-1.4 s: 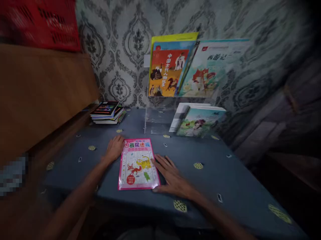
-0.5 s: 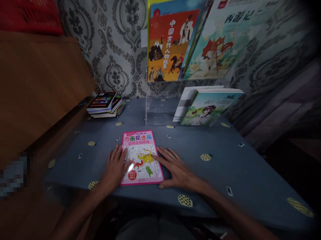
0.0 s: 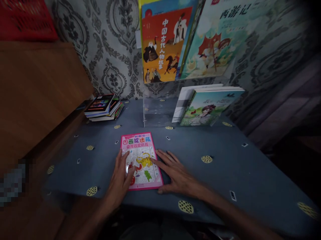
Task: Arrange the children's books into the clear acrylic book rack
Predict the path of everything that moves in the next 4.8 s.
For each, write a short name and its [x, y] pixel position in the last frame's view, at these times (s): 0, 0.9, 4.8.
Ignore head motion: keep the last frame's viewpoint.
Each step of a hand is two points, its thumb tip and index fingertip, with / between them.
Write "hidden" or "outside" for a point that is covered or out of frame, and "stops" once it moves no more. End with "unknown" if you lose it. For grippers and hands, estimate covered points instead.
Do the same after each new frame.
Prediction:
left hand: [131, 166]/[128, 152] [128, 152]/[128, 149] [203, 41]/[213, 36]

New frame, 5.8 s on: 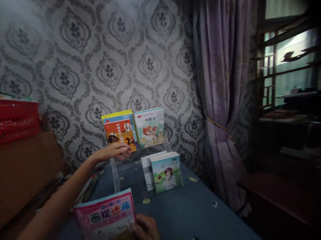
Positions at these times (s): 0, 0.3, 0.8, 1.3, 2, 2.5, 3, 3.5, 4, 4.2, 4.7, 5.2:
pink picture puzzle book: [109, 225] [116, 213] [109, 230] [109, 211] [117, 141] [122, 137] [122, 142] [123, 147] stops
left hand: [128, 149]/[130, 149] [80, 186]/[99, 185] outside/[109, 223] unknown
right hand: [131, 225]/[127, 231] [133, 214]/[128, 217] [128, 220]/[125, 229] [127, 204]/[125, 210] [130, 144]/[128, 143] [132, 139]/[131, 137] [132, 143]/[133, 143] [134, 147]/[135, 147] [136, 145]/[138, 146] [137, 146]/[138, 147] stops

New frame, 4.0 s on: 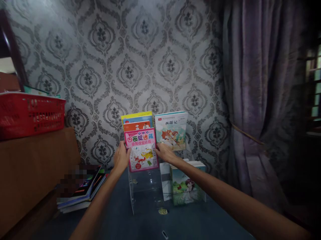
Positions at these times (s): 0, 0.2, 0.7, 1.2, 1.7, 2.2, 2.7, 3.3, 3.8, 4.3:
pink picture puzzle book: [141, 151] [142, 150] [142, 151] [142, 151] [141, 151] [143, 141] [165, 121] [173, 122] [173, 124] [170, 129]
left hand: [129, 148]/[127, 144] [129, 148]/[127, 144] [129, 148]/[128, 143] [127, 128]/[121, 125] [128, 148]/[128, 148] [132, 140]/[132, 140] [153, 121]/[151, 121] [161, 121]/[161, 121] [162, 122]/[162, 124] [159, 126]/[159, 128]
right hand: [155, 149]/[155, 150] [155, 150]/[156, 151] [155, 149]/[156, 151] [155, 149]/[156, 152] [156, 151]/[154, 151] [159, 144]/[156, 142] [177, 124]/[175, 123] [184, 126]/[182, 124] [185, 127]/[182, 125] [183, 131]/[181, 130]

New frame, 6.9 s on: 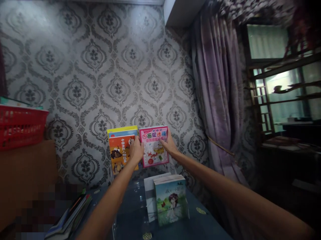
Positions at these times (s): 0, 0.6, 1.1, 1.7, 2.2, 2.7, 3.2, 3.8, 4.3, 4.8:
pink picture puzzle book: [154, 147] [155, 146] [154, 145] [158, 122] [155, 115] [132, 127] [129, 137] [126, 136] [124, 138] [123, 136]
right hand: [161, 140]/[160, 131] [163, 141]/[167, 130] [163, 138]/[167, 126] [167, 122]/[166, 122] [163, 115]/[162, 115] [140, 124]/[139, 123] [137, 136]/[135, 135] [136, 136]/[134, 136] [134, 138]/[133, 139] [134, 139]/[133, 141]

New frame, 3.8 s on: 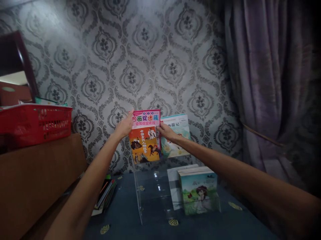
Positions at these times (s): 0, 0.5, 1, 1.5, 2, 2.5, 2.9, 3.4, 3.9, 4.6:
pink picture puzzle book: [146, 128] [144, 129] [143, 128] [143, 128] [142, 127] [146, 116] [154, 99] [148, 135] [148, 147] [146, 154]
orange illustrated storybook: [144, 145] [144, 145] [144, 145] [145, 147] [146, 145] [145, 145] [144, 144] [142, 133] stops
left hand: [132, 120]/[133, 111] [127, 121]/[132, 115] [128, 122]/[131, 116] [131, 133]/[136, 128] [133, 132]/[136, 129] [132, 131]/[136, 130] [137, 124]/[135, 120] [137, 144]/[134, 145] [135, 154]/[135, 155] [135, 158]/[134, 160]
right hand: [156, 127]/[153, 128] [154, 130]/[153, 131] [154, 131]/[152, 132] [154, 130]/[153, 132] [154, 128]/[153, 132] [158, 112]/[159, 117] [174, 97]/[171, 104] [165, 131]/[164, 137] [162, 144]/[162, 148] [160, 155]/[162, 161]

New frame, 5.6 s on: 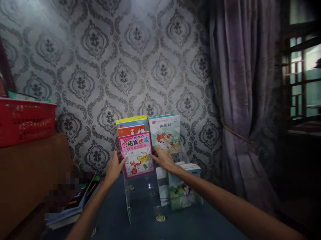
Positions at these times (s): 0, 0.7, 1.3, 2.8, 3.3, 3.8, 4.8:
left hand: [126, 157]/[122, 153] [125, 151]/[125, 154] [125, 155]/[124, 154] [124, 166]/[122, 162] [76, 211]/[75, 195] [62, 215]/[71, 198] [72, 213]/[72, 200]
right hand: [151, 155]/[152, 153] [149, 149]/[150, 154] [149, 153]/[151, 156] [150, 160]/[151, 159] [156, 187]/[155, 185] outside outside

